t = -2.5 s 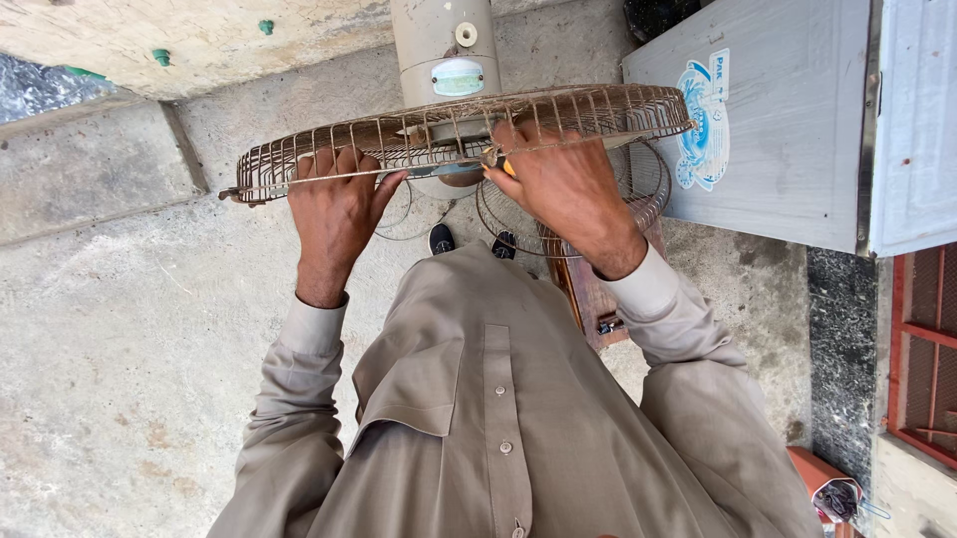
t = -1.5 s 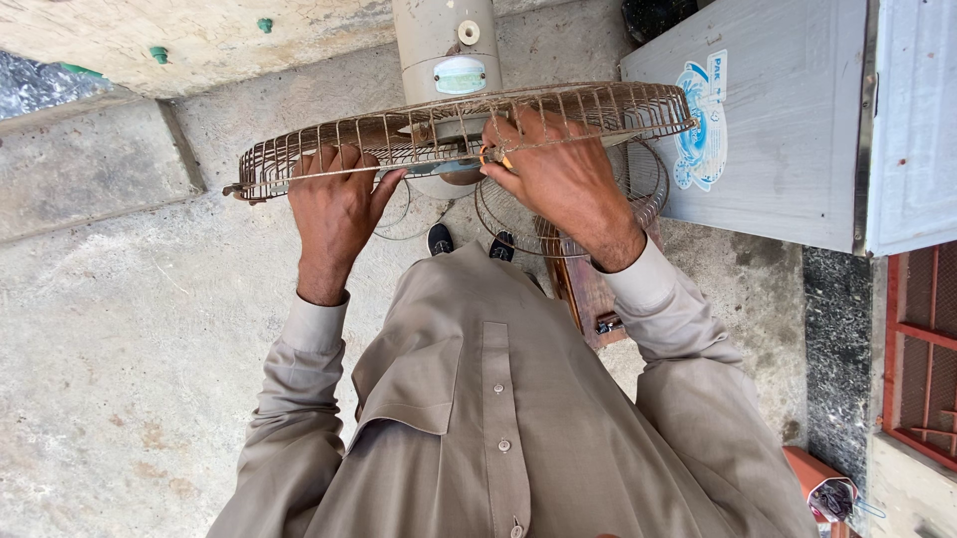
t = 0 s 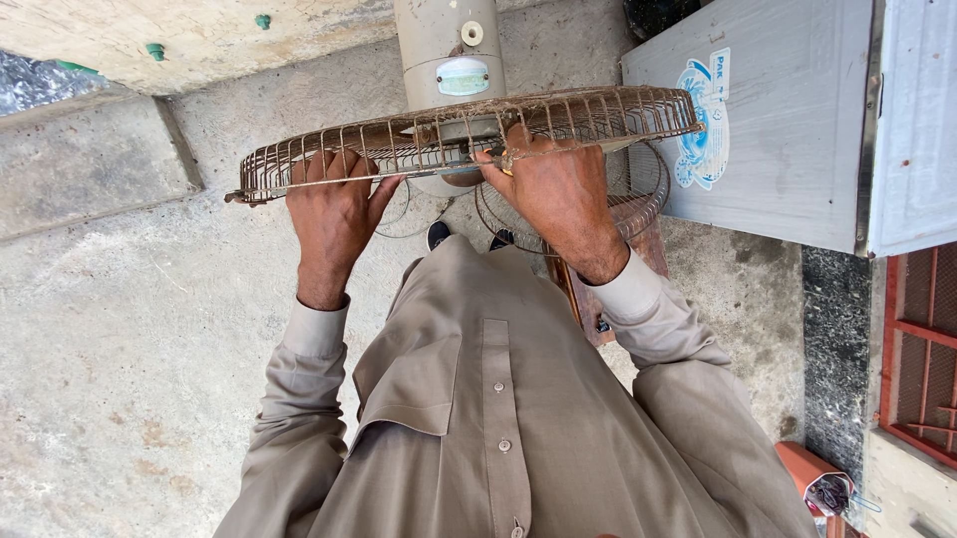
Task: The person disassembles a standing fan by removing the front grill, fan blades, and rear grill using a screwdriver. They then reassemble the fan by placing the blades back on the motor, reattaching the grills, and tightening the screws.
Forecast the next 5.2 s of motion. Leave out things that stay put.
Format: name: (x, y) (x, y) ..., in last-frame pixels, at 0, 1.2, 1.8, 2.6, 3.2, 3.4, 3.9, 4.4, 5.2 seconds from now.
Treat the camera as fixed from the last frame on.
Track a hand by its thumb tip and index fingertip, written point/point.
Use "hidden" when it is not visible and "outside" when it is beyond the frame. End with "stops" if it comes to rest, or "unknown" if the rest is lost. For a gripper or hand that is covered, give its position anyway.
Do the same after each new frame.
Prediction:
black and orange screwdriver: (504, 164) (483, 150) (482, 149) (485, 150) (487, 151) hidden hidden hidden (514, 197)
blue four-blade fan propeller: (459, 154) (452, 151) (452, 153) (454, 154) (457, 155) (459, 155) (458, 154) (457, 154) (451, 175)
left hand: (405, 177)/(364, 179) (404, 176)/(365, 177) (404, 174)/(362, 176) (406, 172)/(361, 179) (405, 176)/(361, 178) (403, 173)/(361, 175) (405, 172)/(361, 178) (406, 170)/(361, 173) (457, 211)/(439, 174)
right hand: (477, 160)/(523, 155) (456, 162)/(504, 121) (475, 171)/(507, 129) (482, 189)/(480, 128) (479, 178)/(498, 125) (508, 169)/(488, 136) (509, 173)/(482, 131) (511, 171)/(490, 140) (559, 214)/(557, 191)

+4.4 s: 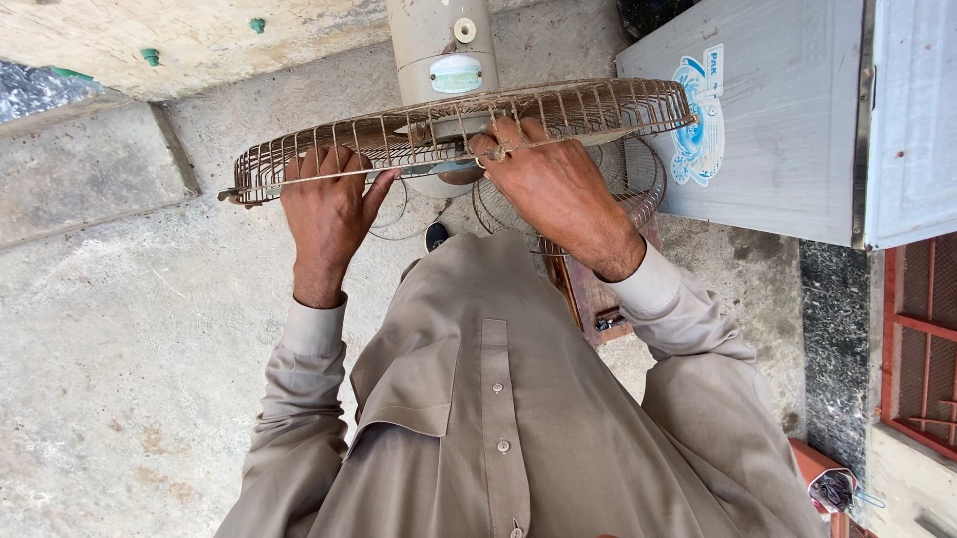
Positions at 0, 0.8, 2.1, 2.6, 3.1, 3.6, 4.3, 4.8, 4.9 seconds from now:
black and orange screwdriver: hidden (579, 240) (483, 253) (513, 271) (641, 443) (667, 416) (656, 392) (609, 415) (609, 415)
blue four-blade fan propeller: (453, 155) (448, 175) stops
left hand: (401, 171)/(357, 173) (453, 212)/(435, 175) (466, 211)/(472, 199) (484, 230)/(490, 218) (591, 330)/(609, 321) (615, 341)/(632, 330) (605, 335)/(622, 327) (608, 327)/(619, 309) (597, 319)/(607, 298)
right hand: (507, 172)/(486, 141) (554, 215)/(553, 192) (466, 226)/(470, 203) (494, 228)/(499, 205) (601, 314)/(601, 299) (624, 333)/(620, 336) (617, 329)/(620, 329) (615, 311)/(619, 309) (602, 296)/(606, 290)

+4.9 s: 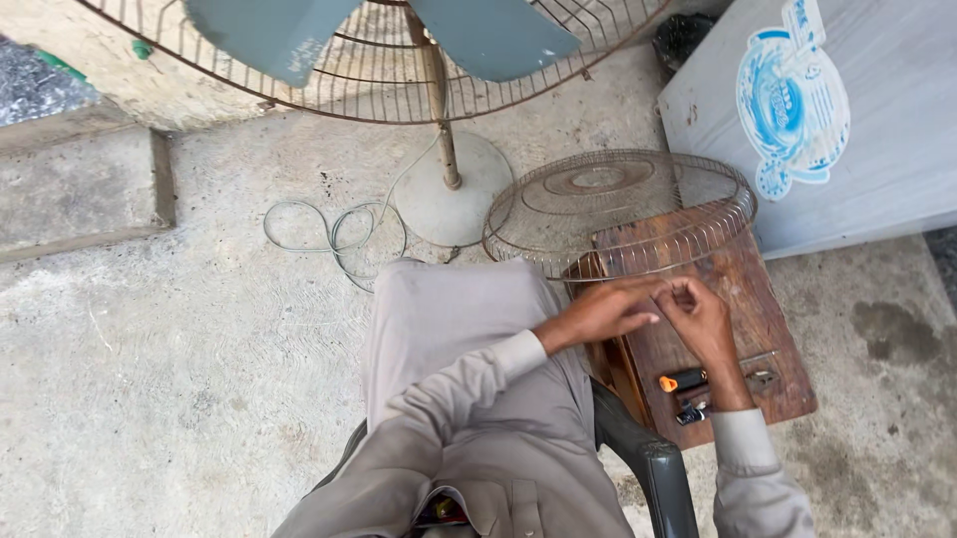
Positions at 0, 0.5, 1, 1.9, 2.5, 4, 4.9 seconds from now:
blue four-blade fan propeller: outside outside outside outside outside (608, 140) (701, 214)
left hand: (653, 322)/(664, 284) outside outside outside outside (588, 178)/(567, 93) (686, 232)/(724, 151)
right hand: (657, 291)/(662, 287) outside outside outside outside (649, 198)/(672, 160) (817, 283)/(840, 282)

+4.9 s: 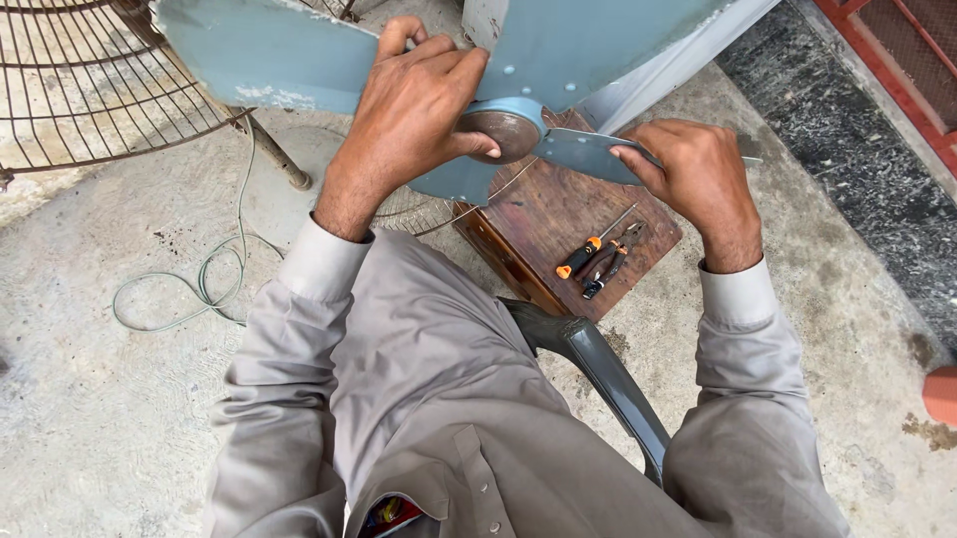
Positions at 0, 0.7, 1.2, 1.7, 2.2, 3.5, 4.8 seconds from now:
blue four-blade fan propeller: (498, 131) (610, 138) (605, 111) (546, 98) (469, 75) (428, 118) (428, 105)
left hand: (491, 154)/(479, 68) (592, 138)/(648, 55) (494, 203)/(485, 106) (449, 183)/(443, 130) (395, 158)/(394, 135) (397, 186)/(398, 183) (427, 186)/(406, 154)
right hand: (616, 153)/(632, 144) (675, 231)/(697, 250) (630, 223)/(634, 240) (596, 204)/(593, 204) (541, 135)/(540, 135) (484, 148)/(486, 119) (488, 155)/(494, 113)

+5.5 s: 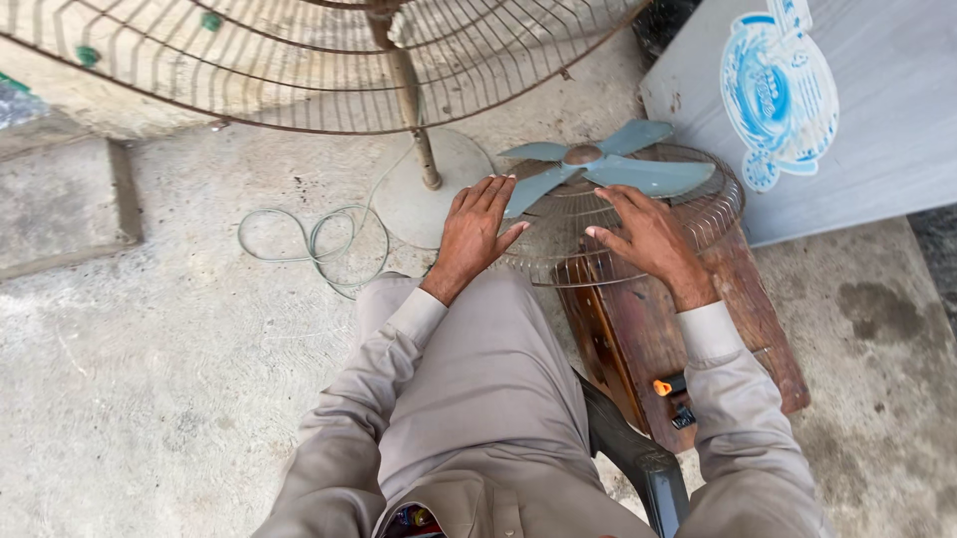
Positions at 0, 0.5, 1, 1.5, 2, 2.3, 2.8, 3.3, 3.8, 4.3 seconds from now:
black and orange screwdriver: (682, 383) (682, 383) hidden hidden hidden hidden hidden hidden hidden (718, 387)
left hand: (524, 225)/(508, 178) (390, 114)/(340, 46) outside outside (192, 38)/outside (202, 44)/outside (217, 63)/(144, 12) (264, 133)/(193, 107) (594, 283)/(595, 216) (683, 422)/(721, 393)
right hand: (591, 231)/(601, 189) (448, 112)/(451, 60) outside outside outside outside (360, 2)/(394, 2) (439, 128)/(455, 56) (666, 298)/(723, 259) (719, 420)/(755, 395)

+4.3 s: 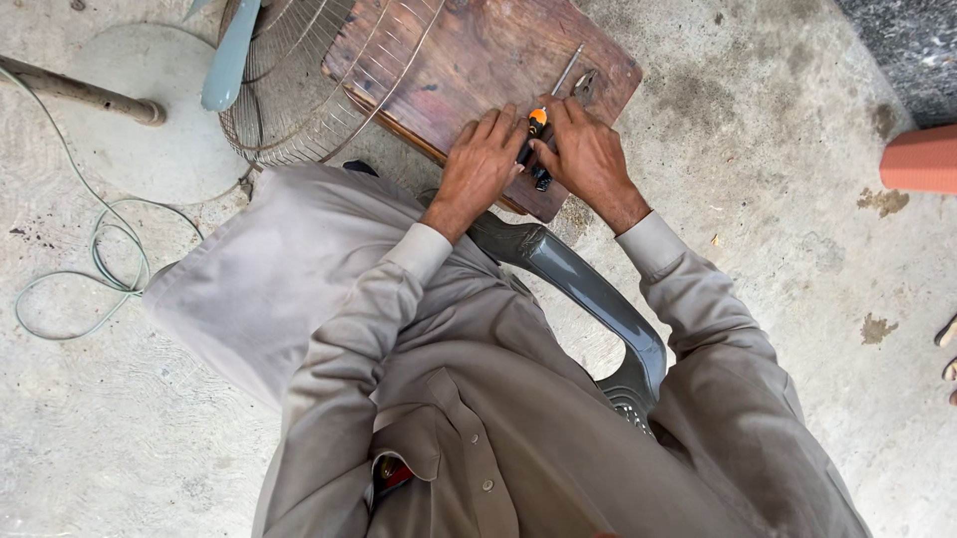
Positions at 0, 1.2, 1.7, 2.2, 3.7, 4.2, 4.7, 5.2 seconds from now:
black and orange screwdriver: (538, 117) (217, 161) outside hidden hidden hidden hidden hidden
left hand: (516, 174)/(522, 121) (264, 132)/(204, 81) unknown
right hand: (533, 148)/(544, 99) (338, 123)/(312, 78) outside outside unknown

